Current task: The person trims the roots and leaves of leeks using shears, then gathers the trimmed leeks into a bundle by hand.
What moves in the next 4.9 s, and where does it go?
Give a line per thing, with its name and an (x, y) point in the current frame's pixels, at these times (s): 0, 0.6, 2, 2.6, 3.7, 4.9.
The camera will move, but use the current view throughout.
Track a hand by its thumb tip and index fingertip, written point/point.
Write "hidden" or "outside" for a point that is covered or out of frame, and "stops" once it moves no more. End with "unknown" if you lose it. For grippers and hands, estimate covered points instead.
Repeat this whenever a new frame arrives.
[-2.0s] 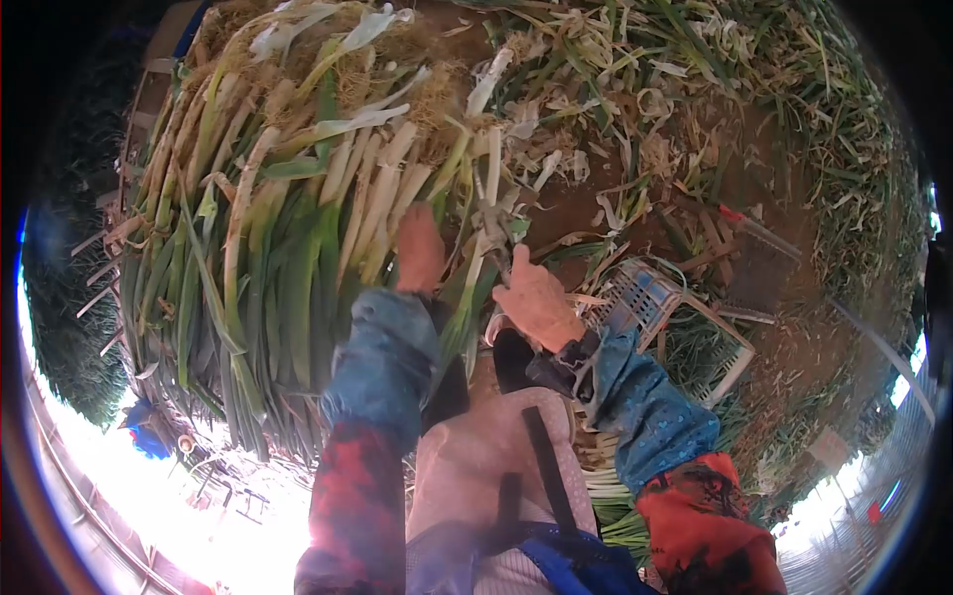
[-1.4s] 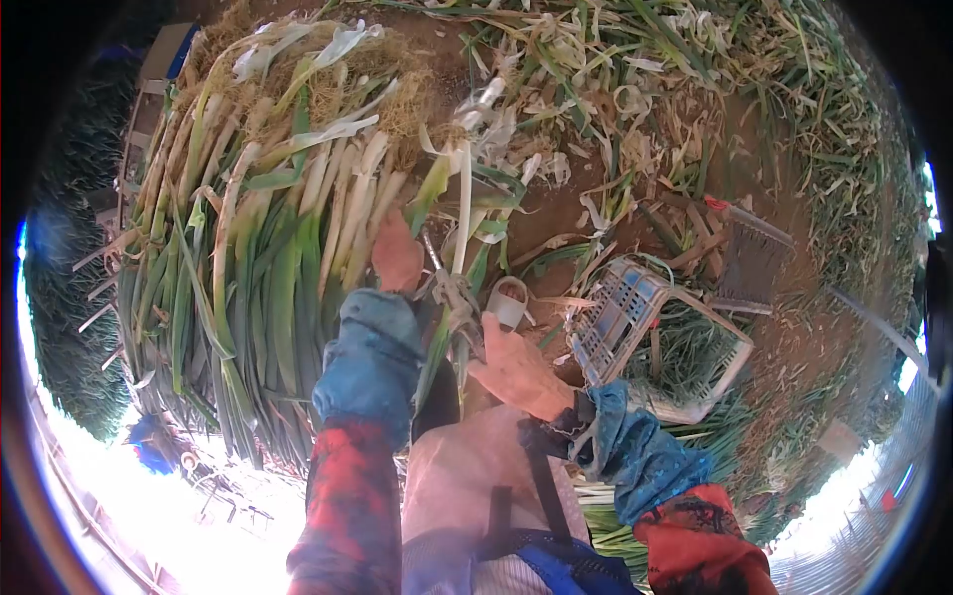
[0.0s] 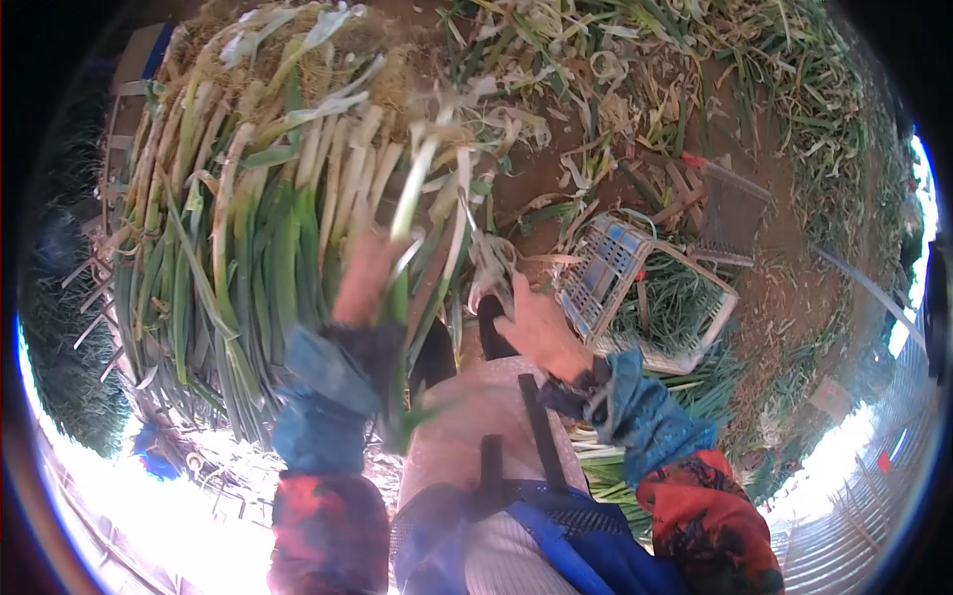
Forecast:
metal trimming tool with cloth wrap: (490, 265) (423, 305) (402, 321) (405, 356) (394, 322) (381, 338)
white-stemmed leek: (399, 231) (375, 305) (410, 289) stops
white-stemmed leek: hidden hidden (294, 300) (284, 359) (318, 385) (326, 316)
left hand: (387, 268)/(406, 240) (387, 329)/(391, 326) (357, 302)/(350, 293) (366, 319)/(370, 308) (365, 349)/(373, 343) (355, 322)/(345, 309)
right hand: (500, 318)/(516, 289) (450, 353)/(460, 327) (429, 372)/(434, 331) (437, 413)/(443, 366) (414, 366)/(427, 341) (412, 372)/(416, 349)

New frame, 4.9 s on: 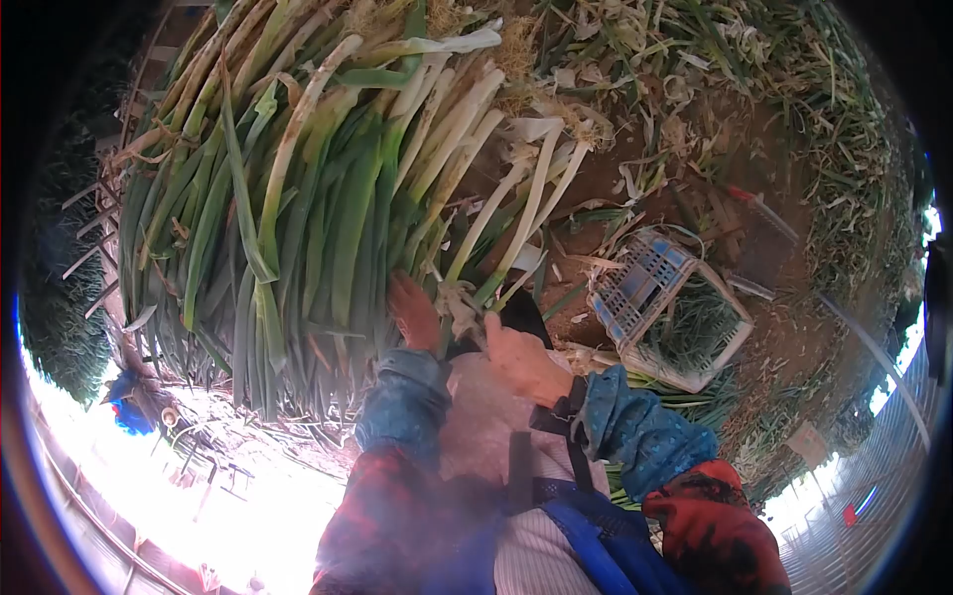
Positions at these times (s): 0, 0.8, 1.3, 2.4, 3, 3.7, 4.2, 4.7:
metal trimming tool with cloth wrap: (459, 308) (480, 350) (479, 316) (480, 286) (499, 319) (443, 361) (425, 275) (406, 222)
white-stemmed leek: (423, 238) (455, 267) (441, 323) (496, 271) stops
long leek with tan skin: (271, 208) (271, 208) (271, 208) (272, 164) (404, 244) (395, 240) (385, 269) (386, 282)
left hand: (411, 288)/(402, 272) (433, 310)/(420, 295) (420, 376)/(415, 358) (294, 179)/(286, 159) (415, 310)/(403, 301) (406, 285)/(387, 282) (395, 321)/(392, 314) (395, 336)/(397, 327)
right hand: (489, 349)/(498, 326) (510, 405)/(522, 374) (499, 368)/(512, 346) (493, 339)/(510, 315) (512, 380)/(529, 353) (476, 412)/(486, 380) (455, 334)/(468, 291) (436, 280)/(452, 236)

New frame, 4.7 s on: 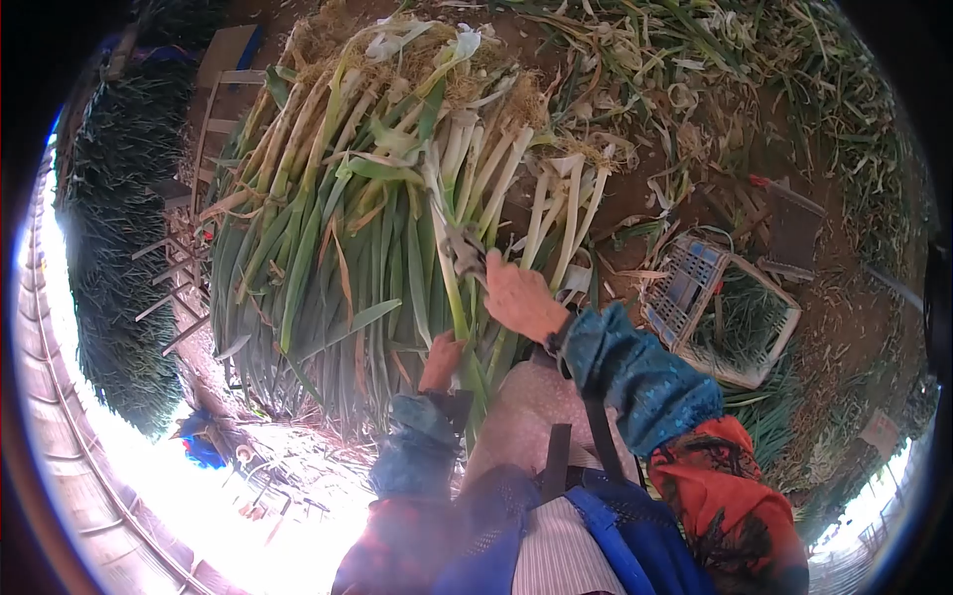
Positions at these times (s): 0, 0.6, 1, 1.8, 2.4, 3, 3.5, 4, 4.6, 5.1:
metal trimming tool with cloth wrap: (465, 250) (529, 253) (517, 252) (496, 286) (508, 276) (491, 311) (468, 273) (535, 282) (497, 277) (502, 308)
long leek with tan skin: (454, 302) (528, 240) (528, 240) (528, 240) (528, 240) (528, 240) (528, 240) hidden hidden hidden
thick leek: hidden (447, 181) (447, 181) (453, 232) (444, 221) (446, 302) (443, 338) (499, 307) (517, 256) (517, 256)
loose green leek leaf: hidden hidden hidden hidden hidden hidden hidden hidden (445, 240) (459, 203)
left hand: (465, 347)/(467, 340) (474, 267)/(463, 253) (432, 198)/(426, 187) (461, 289)/(462, 277) (453, 238)/(434, 227) (449, 331)/(450, 321) (451, 357)/(455, 347) (507, 322)/(501, 305) (440, 248)/(432, 237) (451, 232)/(450, 231)
right hand: (492, 291)/(500, 257) (549, 302)/(559, 275) (533, 305)/(546, 274) (524, 331)/(532, 304) (532, 326)/(541, 301) (521, 364)/(529, 324) (496, 315)/(503, 286) (557, 325)/(562, 300) (520, 326)/(531, 298) (527, 356)/(535, 320)

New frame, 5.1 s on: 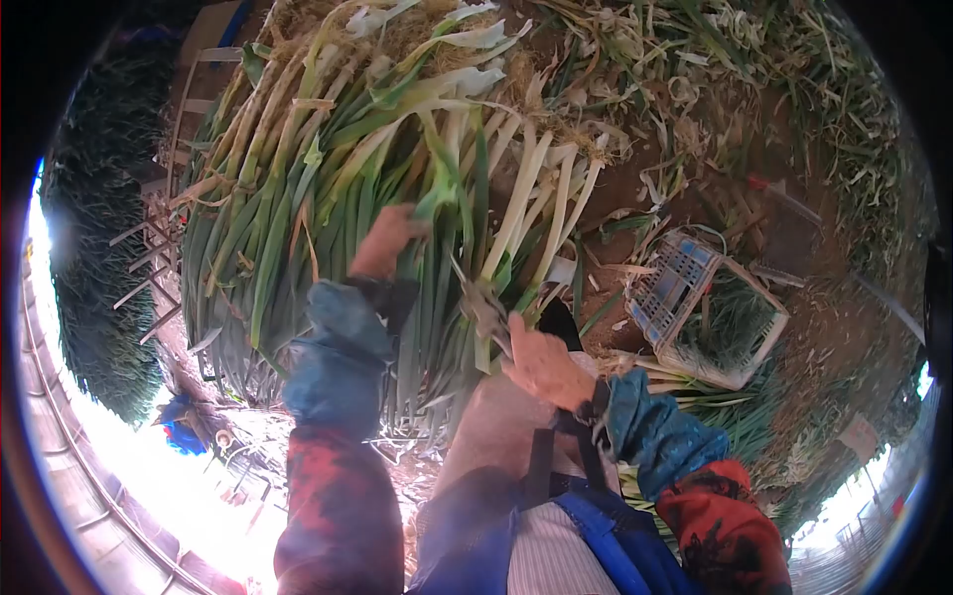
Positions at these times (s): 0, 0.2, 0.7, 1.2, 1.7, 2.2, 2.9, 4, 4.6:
metal trimming tool with cloth wrap: (481, 309) (504, 284) (493, 284) (489, 321) (484, 334) (476, 252) (475, 301) (499, 275) (487, 306)
loose green leek leaf: (438, 193) (479, 125) hidden hidden hidden hidden hidden hidden hidden
thick leek: (447, 196) (451, 200) (458, 208) (454, 288) (447, 317) (453, 322) (488, 269) (516, 253) (516, 253)
slender leek: hidden hidden hidden hidden hidden hidden hidden (438, 215) (455, 273)
left hand: (429, 225)/(427, 223) (430, 112)/(441, 106) (454, 223)/(442, 225) (451, 324)/(442, 316) (448, 346)/(439, 339) (452, 361)/(439, 352) (477, 335)/(466, 326) (440, 238)/(431, 237) (457, 315)/(441, 314)
right hand: (506, 362)/(516, 324) (523, 350)/(534, 312) (513, 344)/(528, 308) (523, 369)/(529, 345) (513, 376)/(524, 342) (494, 291)/(507, 271) (514, 335)/(520, 310) (516, 326)/(531, 297) (511, 357)/(522, 334)

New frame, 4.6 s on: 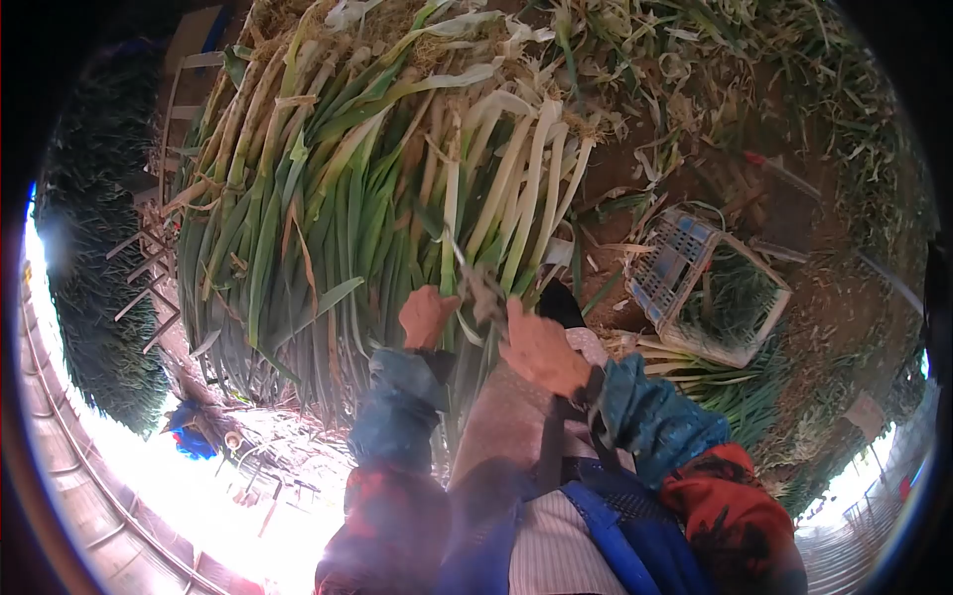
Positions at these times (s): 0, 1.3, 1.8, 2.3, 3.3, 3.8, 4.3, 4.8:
metal trimming tool with cloth wrap: (481, 292) (482, 221) (497, 250) (481, 240) (456, 259) (472, 278) (527, 237) (494, 307)
slender leek: (448, 260) (458, 294) (464, 320) (464, 319) (468, 311) (509, 265) (502, 242) (502, 242)
white-stemmed leek: hidden hidden hidden hidden hidden hidden (440, 230) (461, 236)
left hand: (453, 302)/(437, 302) (463, 329)/(449, 328) (471, 367)/(461, 362) (476, 372)/(467, 364) (480, 362)/(469, 362) (497, 301)/(490, 302) (439, 242)/(428, 225) (459, 278)/(443, 267)
right hand: (507, 342)/(518, 319) (506, 261)/(517, 231) (522, 295)/(533, 264) (508, 280)/(515, 247) (498, 290)/(497, 258) (514, 317)/(512, 288) (541, 285)/(553, 252) (526, 352)/(532, 309)

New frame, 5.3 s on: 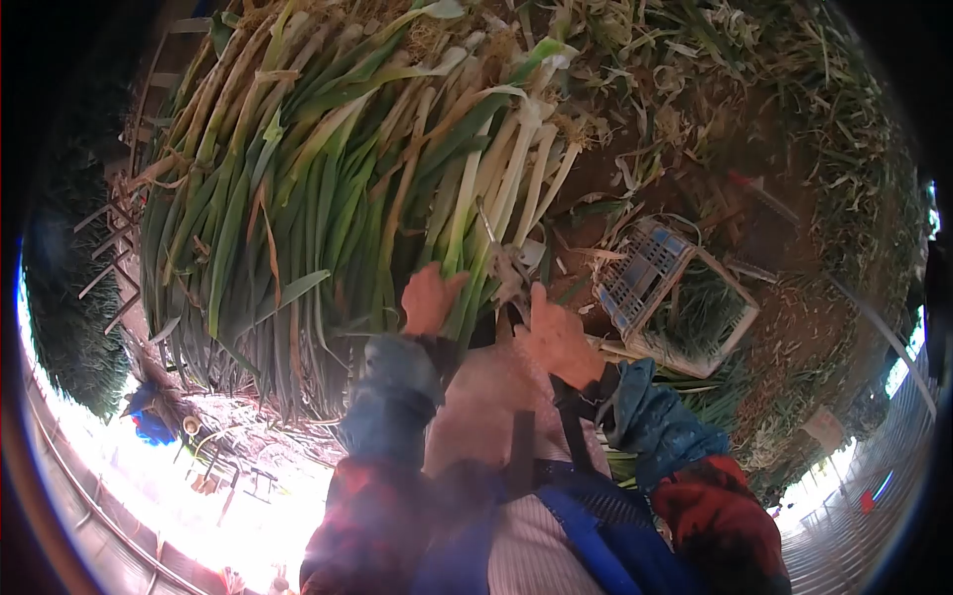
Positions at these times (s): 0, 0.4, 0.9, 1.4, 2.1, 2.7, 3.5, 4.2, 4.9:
metal trimming tool with cloth wrap: (509, 272) (512, 229) (488, 265) (461, 303) (443, 317) (457, 302) (459, 273) (518, 238) (443, 249)
white-stemmed leek: (454, 245) (440, 267) (432, 336) (455, 272) (507, 245) stops
thin leek with tan skin: (390, 231) (390, 231) (390, 231) (390, 231) (367, 291) (386, 262) (416, 326) (432, 243) (432, 243)
left hand: (463, 282)/(438, 273) (449, 278)/(437, 279) (438, 353)/(436, 357) (458, 296)/(455, 289) (383, 291)/(373, 283) (419, 270)/(407, 260) (437, 330)/(429, 309) (451, 269)/(439, 238) (376, 195)/(368, 190)
right hand: (517, 334)/(537, 292) (519, 282)/(538, 255) (503, 310)/(515, 290) (495, 358)/(507, 318) (478, 358)/(481, 328) (484, 362)/(493, 316) (478, 314)/(488, 296) (529, 286)/(543, 260) (461, 306)/(477, 279)

